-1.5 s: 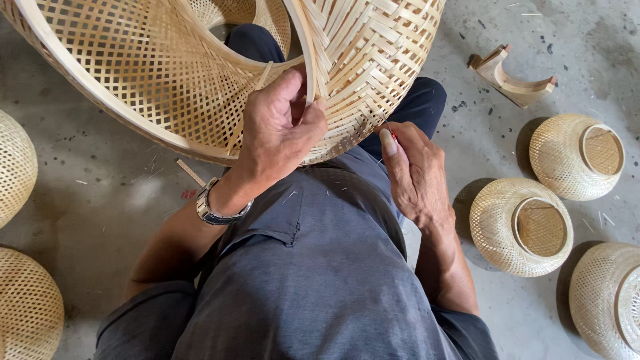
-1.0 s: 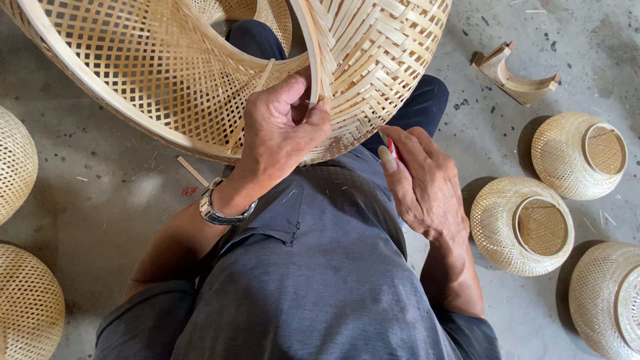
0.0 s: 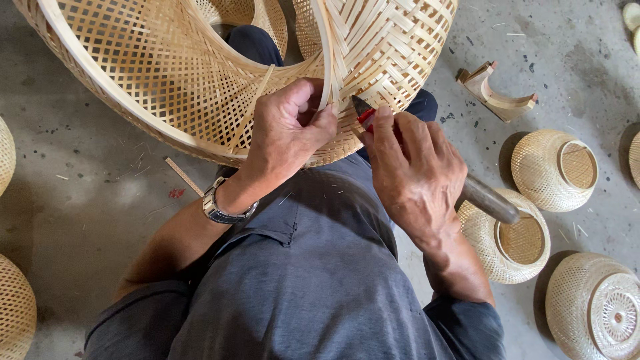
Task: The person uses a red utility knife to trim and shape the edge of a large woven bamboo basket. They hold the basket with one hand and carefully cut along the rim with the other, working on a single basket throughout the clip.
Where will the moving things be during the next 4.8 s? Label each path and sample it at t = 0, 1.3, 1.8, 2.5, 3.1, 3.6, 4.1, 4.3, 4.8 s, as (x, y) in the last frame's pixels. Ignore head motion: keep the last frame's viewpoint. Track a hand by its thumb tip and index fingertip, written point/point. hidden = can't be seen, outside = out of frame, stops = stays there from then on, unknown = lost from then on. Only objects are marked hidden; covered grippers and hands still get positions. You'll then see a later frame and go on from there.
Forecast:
large woven bamboo basket: (236, 74) (217, 70) (206, 68) (205, 71) (201, 73) (204, 74) stops
red-wrapped knife with long handle: (371, 120) (347, 100) (338, 83) (339, 81) (332, 95) (338, 89) stops
left hand: (336, 110)/(337, 97) (333, 87)/(336, 74) (325, 75)/(330, 61) (320, 72)/(325, 63) (311, 72)/(317, 62) (316, 76)/(319, 61) (319, 79)/(322, 65) (316, 79)/(321, 69) (315, 82)/(319, 79)
right hand: (362, 137)/(381, 105) (347, 123)/(361, 87) (341, 116)/(353, 76) (340, 101)/(346, 67) (332, 113)/(343, 79) (352, 109)/(354, 73) (342, 113)/(351, 79) (340, 110)/(347, 77) (338, 108)/(342, 82)

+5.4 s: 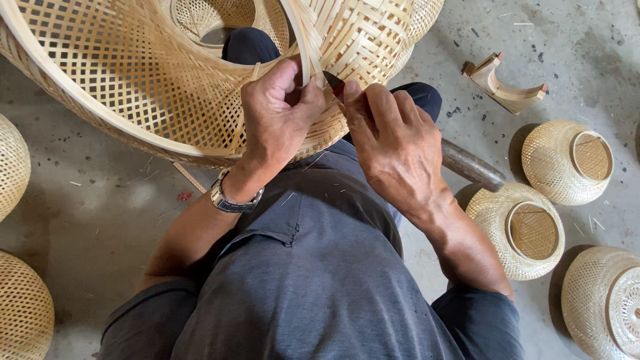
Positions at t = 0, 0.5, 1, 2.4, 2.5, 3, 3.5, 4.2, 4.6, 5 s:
large woven bamboo basket: (206, 72) (206, 71) (209, 73) (253, 73) (254, 71) (254, 74) (256, 76) (252, 74) stops
red-wrapped knife with long handle: (342, 91) (342, 87) (343, 92) (406, 127) (421, 124) (400, 79) (385, 76) (460, 82) (395, 133) (379, 129)
left hand: (319, 78)/(321, 66) (320, 77)/(322, 67) (327, 77)/(327, 65) (340, 69)/(326, 88) (345, 69)/(333, 85) (348, 75)/(328, 90) (346, 77)/(344, 78) (343, 75)/(342, 77) (343, 75)/(342, 77) (340, 86)/(338, 84)
right hand: (357, 114)/(350, 79) (359, 117)/(352, 77) (366, 121)/(363, 79) (378, 136)/(400, 91) (383, 130)/(409, 87) (366, 93)/(372, 53) (368, 91)/(368, 62) (404, 71)/(420, 43) (369, 126)/(381, 92) (359, 127)/(368, 81)

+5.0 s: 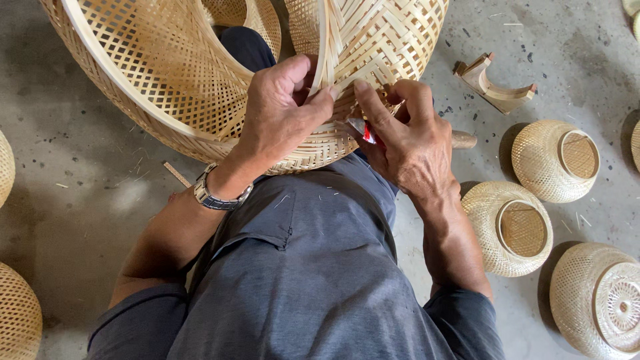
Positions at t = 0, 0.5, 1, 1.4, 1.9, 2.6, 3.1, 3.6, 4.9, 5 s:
red-wrapped knife with long handle: (371, 132) (361, 132) (380, 145) (434, 130) (394, 101) (376, 118) (462, 98) (392, 116) (484, 93) (485, 100)
left hand: (332, 89)/(331, 88) (333, 92)/(331, 93) (327, 96)/(326, 93) (319, 97)/(324, 91) (332, 103)/(330, 92) (327, 105)/(321, 99) (328, 100)/(324, 108) (335, 99)/(327, 96) (325, 83)/(317, 104) (322, 77)/(310, 107)
right hand: (351, 130)/(360, 84) (337, 129)/(350, 80) (358, 126)/(366, 93) (402, 102)/(419, 86) (384, 82)/(381, 72) (372, 80)/(373, 72) (431, 72)/(439, 57) (391, 88)/(387, 73) (453, 61)/(467, 45) (457, 63)/(464, 58)

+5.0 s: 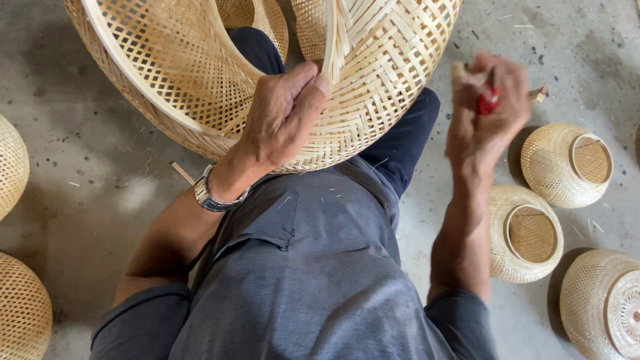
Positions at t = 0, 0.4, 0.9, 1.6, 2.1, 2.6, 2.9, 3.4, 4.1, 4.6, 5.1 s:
large woven bamboo basket: (255, 76) (258, 74) (251, 75) (250, 79) (253, 80) (250, 81) (250, 80) (249, 80) (242, 80) (231, 76) (215, 75)
red-wrapped knife with long handle: (487, 101) (434, 119) (422, 98) (418, 126) (408, 129) (376, 122) (377, 120) (365, 124) (357, 118) (356, 107) (342, 92)
left hand: (324, 79)/(311, 108) (320, 74)/(312, 104) (325, 85)/(347, 46) (331, 100)/(355, 69) (337, 98)/(349, 78) (339, 101)/(341, 93) (341, 104)/(337, 98) (342, 106)/(336, 102) (340, 103)/(345, 96) (336, 97)/(342, 87) (329, 79)/(337, 70)
right hand: (458, 65)/(466, 59) (411, 103)/(423, 77) (401, 80)/(418, 47) (415, 113)/(405, 104) (397, 130)/(413, 109) (366, 133)/(390, 103) (367, 133)/(390, 104) (357, 134)/(372, 101) (349, 131)/(358, 105) (357, 121)/(359, 99) (344, 113)/(347, 87)

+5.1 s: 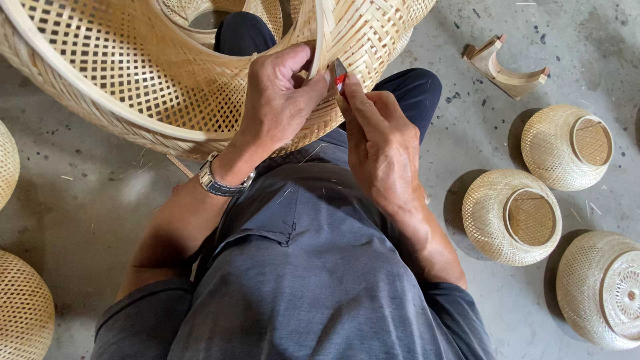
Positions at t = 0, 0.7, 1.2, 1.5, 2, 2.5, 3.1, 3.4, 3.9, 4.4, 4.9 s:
large woven bamboo basket: (208, 66) (198, 66) (198, 64) (198, 64) (194, 69) (188, 66) (190, 65) (184, 65) (197, 60) (198, 66) (205, 67)
red-wrapped knife with long handle: (342, 82) (343, 94) (348, 84) (345, 86) (337, 81) (331, 86) (347, 87) (326, 88) (375, 113) (360, 116) (359, 102)
left hand: (328, 69)/(337, 59) (316, 68)/(328, 42) (320, 78)/(334, 40) (321, 78)/(334, 36) (321, 74)/(330, 54) (310, 73)/(323, 35) (313, 75)/(325, 49) (312, 71)/(325, 45) (308, 76)/(316, 59) (313, 87)/(324, 77) (318, 92)/(327, 84)
right hand: (344, 105)/(348, 77) (343, 115)/(343, 82) (347, 104)/(352, 68) (345, 106)/(349, 76) (340, 104)/(340, 80) (331, 114)/(335, 72) (357, 107)/(338, 66) (328, 110)/(330, 73) (362, 121)/(378, 82) (338, 113)/(338, 76) (346, 99)/(339, 75)

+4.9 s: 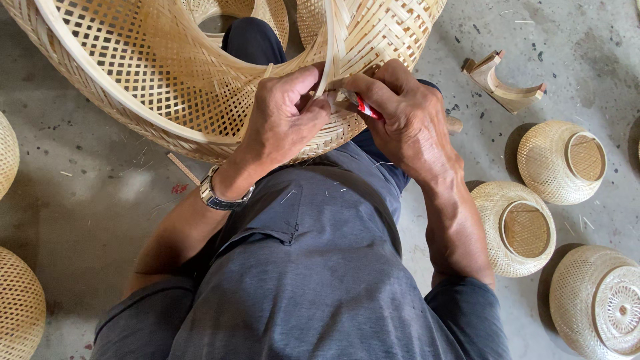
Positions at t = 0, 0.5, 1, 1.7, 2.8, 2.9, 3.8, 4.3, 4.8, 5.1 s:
large woven bamboo basket: (220, 70) (218, 69) (224, 63) (231, 62) (246, 49) (244, 50) (240, 52) (244, 53) (256, 57) (254, 59)
red-wrapped knife with long handle: (368, 107) (398, 127) (401, 112) (400, 113) (439, 74) (438, 74) (434, 74) (377, 108) (366, 101) (369, 101)
left hand: (328, 97)/(337, 90) (323, 93)/(336, 84) (339, 49)/(321, 74) (332, 62)/(327, 60) (349, 47)/(341, 19) (353, 51)/(339, 25) (339, 48)/(339, 24) (343, 55)/(346, 27) (333, 60)/(341, 12) (331, 60)/(338, 12)
right hand: (355, 104)/(349, 81) (361, 108)/(375, 86) (359, 113)/(406, 55) (359, 115)/(407, 60) (389, 76)/(445, 15) (388, 77)/(443, 16) (385, 76)/(439, 18) (355, 102)/(361, 61) (361, 95)/(359, 75) (353, 96)/(356, 62)

